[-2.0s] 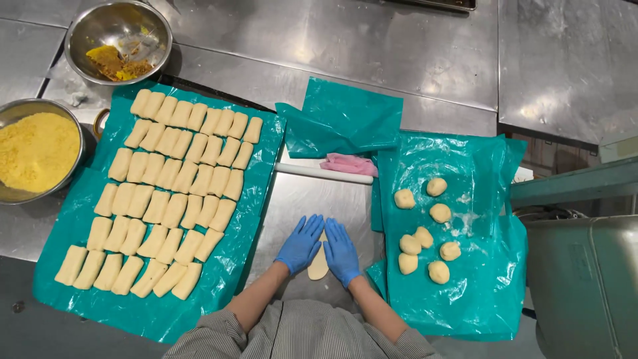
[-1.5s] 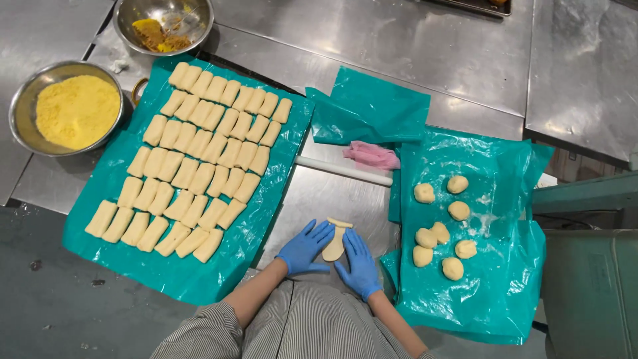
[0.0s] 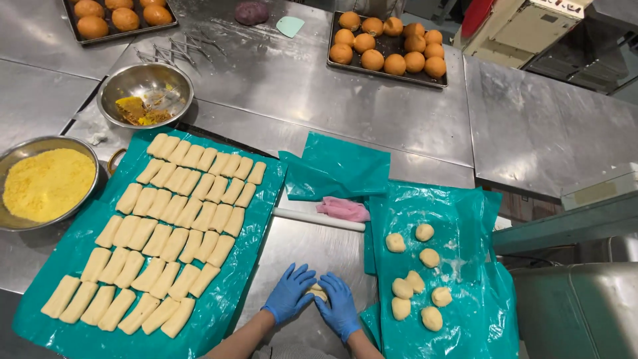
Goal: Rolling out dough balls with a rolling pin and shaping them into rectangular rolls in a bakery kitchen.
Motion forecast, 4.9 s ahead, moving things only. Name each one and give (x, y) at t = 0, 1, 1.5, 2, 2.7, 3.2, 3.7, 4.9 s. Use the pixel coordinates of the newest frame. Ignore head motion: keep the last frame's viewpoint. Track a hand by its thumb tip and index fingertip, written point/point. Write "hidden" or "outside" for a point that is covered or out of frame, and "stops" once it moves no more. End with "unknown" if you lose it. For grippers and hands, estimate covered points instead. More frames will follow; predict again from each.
flattened dough piece shaped into a roll: (317, 292) (315, 307) (312, 318) (316, 318) (270, 325) (163, 339) (150, 342) (156, 340)
left hand: (314, 299)/(315, 280) (312, 317)/(311, 307) (312, 293)/(314, 291) (319, 311)/(328, 312) (267, 330)/(265, 319) (154, 338)/(148, 336) (137, 344)/(126, 346) (129, 337)/(116, 334)
right hand: (316, 297)/(321, 282) (314, 314)/(319, 306) (319, 322)/(320, 317) (326, 329)/(321, 327) (276, 340)/(265, 314) (151, 349)/(148, 329) (139, 353)/(140, 337) (178, 333)/(179, 320)

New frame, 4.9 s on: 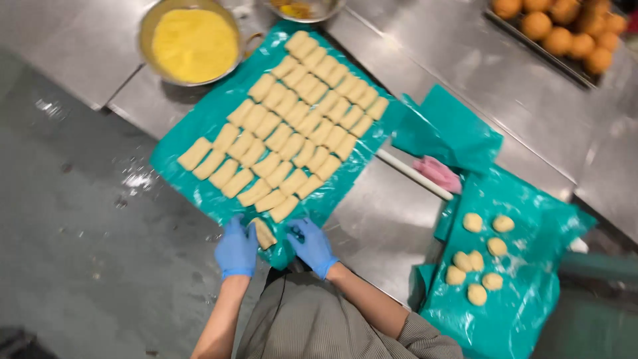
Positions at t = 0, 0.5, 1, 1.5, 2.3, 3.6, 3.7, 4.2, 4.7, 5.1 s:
pale dough ball: (463, 261) (463, 261) (463, 261) (470, 253) (394, 239) (393, 236) (395, 232) (400, 230) (399, 229) (392, 241)
white rolling pin: (414, 175) (414, 175) (414, 175) (414, 175) (414, 175) (391, 244) (391, 234) (387, 222) (388, 241) (372, 272)
left hand: (253, 225)/(242, 219) (388, 255)/(385, 252) (414, 254)/(412, 247) (404, 257)/(401, 250) (399, 240)/(398, 225) (383, 234)/(385, 213) (384, 216)/(384, 196) (397, 192)/(397, 169) (389, 217)/(386, 192) (362, 264)/(368, 245)
right hand: (290, 236)/(292, 225) (489, 256)/(493, 250) (471, 221)/(486, 212) (474, 254)/(479, 249) (411, 232)/(419, 219) (404, 246)/(416, 229) (409, 227)/(425, 211) (410, 230)/(410, 218) (416, 229)/(438, 213) (393, 279)/(405, 266)

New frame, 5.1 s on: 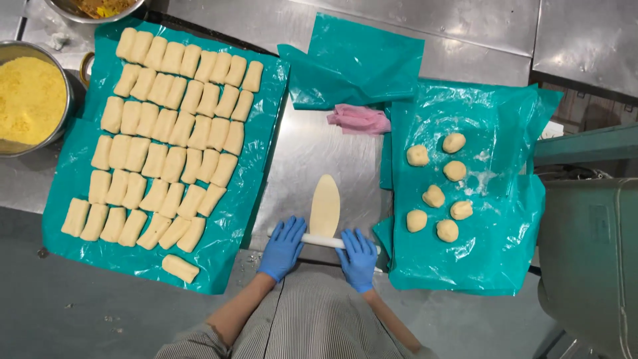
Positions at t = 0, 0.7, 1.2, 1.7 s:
white rolling pin: (324, 240) (331, 164) (332, 127) (332, 127)
left hand: (301, 242)/(302, 221) (306, 137)/(298, 117) (321, 195)/(324, 174) (317, 248)/(316, 211)
right hand: (337, 246)/(345, 229) (344, 137)/(348, 118) (329, 192)/(331, 171) (324, 240)/(335, 211)

